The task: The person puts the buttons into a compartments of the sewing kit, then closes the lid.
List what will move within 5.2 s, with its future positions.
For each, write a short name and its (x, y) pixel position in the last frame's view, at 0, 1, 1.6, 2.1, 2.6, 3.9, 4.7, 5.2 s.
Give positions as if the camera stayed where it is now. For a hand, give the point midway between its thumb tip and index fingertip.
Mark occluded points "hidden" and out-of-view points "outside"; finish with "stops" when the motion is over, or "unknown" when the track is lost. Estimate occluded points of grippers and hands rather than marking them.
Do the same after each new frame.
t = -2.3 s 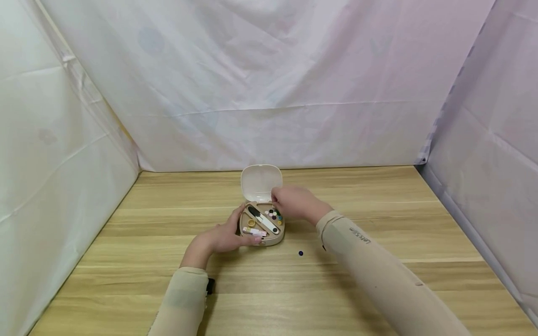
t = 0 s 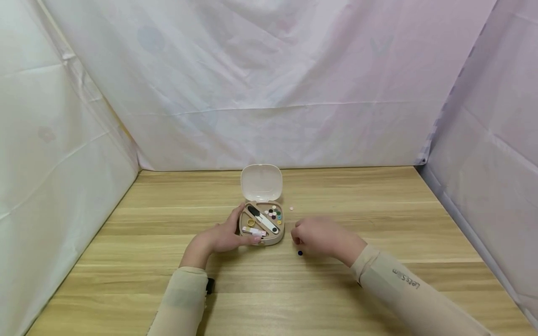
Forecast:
small black button: (300, 253) hidden hidden hidden hidden hidden (282, 203) hidden
right hand: (301, 248) (302, 252) (304, 250) (308, 253) (306, 245) (307, 244) (285, 210) (277, 218)

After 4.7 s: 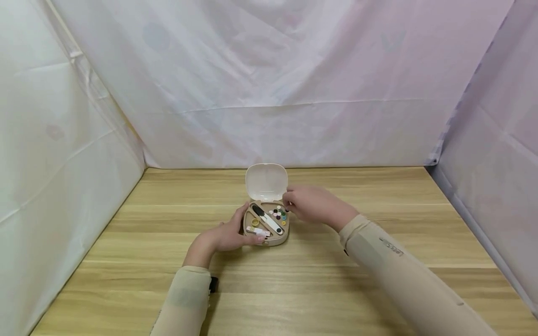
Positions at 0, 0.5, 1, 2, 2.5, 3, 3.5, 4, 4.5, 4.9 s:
right hand: (290, 211) (282, 218) (281, 219) (298, 206) (298, 207) (299, 208) (301, 208) (301, 206) (301, 203) (293, 200)

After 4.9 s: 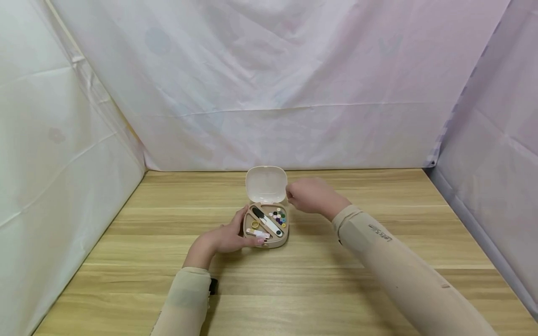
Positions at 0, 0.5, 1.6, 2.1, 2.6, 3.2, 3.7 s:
white sewing kit case with hinged lid: (266, 219) (266, 219) (266, 219) (266, 219) (266, 219) (266, 220) (279, 226)
right hand: (292, 201) (281, 202) (274, 208) (274, 207) (278, 216) (277, 226) (290, 228)

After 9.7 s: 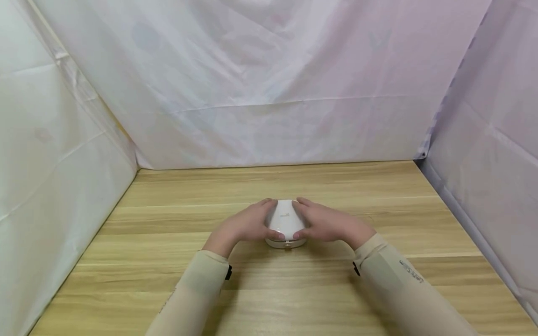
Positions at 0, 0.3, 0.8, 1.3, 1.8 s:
white sewing kit case with hinged lid: (286, 224) (286, 224) (286, 224) (285, 217) (284, 210)
left hand: (281, 219) (281, 219) (281, 220) (281, 214) (280, 206)
right hand: (294, 219) (293, 219) (293, 220) (292, 214) (290, 207)

